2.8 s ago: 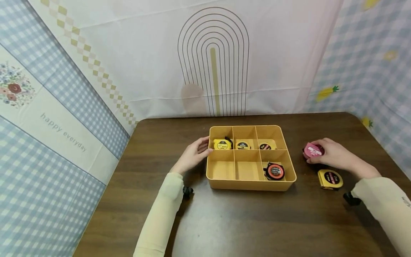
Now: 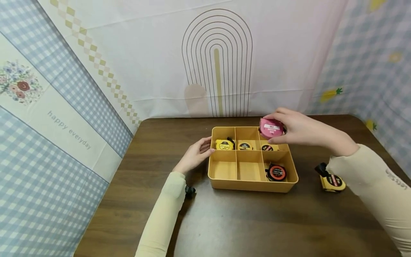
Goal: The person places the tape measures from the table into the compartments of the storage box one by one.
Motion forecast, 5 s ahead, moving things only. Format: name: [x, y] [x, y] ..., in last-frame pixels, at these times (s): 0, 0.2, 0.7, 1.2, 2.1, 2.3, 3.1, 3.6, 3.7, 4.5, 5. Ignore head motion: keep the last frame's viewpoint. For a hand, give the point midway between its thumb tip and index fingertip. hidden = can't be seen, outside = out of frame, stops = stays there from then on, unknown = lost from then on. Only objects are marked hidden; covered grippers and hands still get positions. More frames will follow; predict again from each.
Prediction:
pink tape measure: [271, 128] [263, 131] [251, 142] [250, 150] [251, 161] [251, 162] [252, 160] [252, 167] stops
right hand: [266, 131] [260, 133] [248, 144] [247, 153] [250, 163] [250, 163] [251, 160] [256, 150] [259, 147] [298, 126] [327, 132]

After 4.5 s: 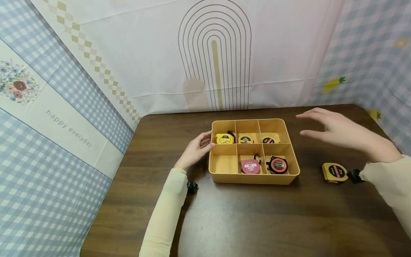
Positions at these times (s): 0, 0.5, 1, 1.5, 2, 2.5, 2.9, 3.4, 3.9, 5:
yellow tape measure with black and red label: [335, 172] [335, 172] [335, 172] [335, 172] [335, 172] [334, 171] [333, 169] [334, 164] [339, 153] [326, 129]
right hand: [299, 125] [331, 131] [336, 153] [331, 167] [331, 171] [330, 170] [329, 168] [331, 164] [336, 152] [322, 129]

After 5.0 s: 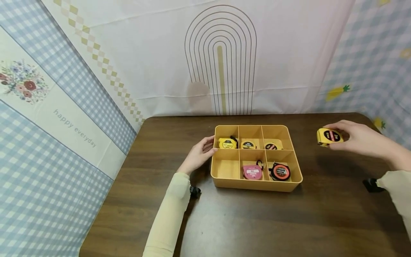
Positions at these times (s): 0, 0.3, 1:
yellow tape measure with black and red label: [330, 137] [315, 129] [268, 120]
right hand: [326, 136] [311, 129] [265, 121]

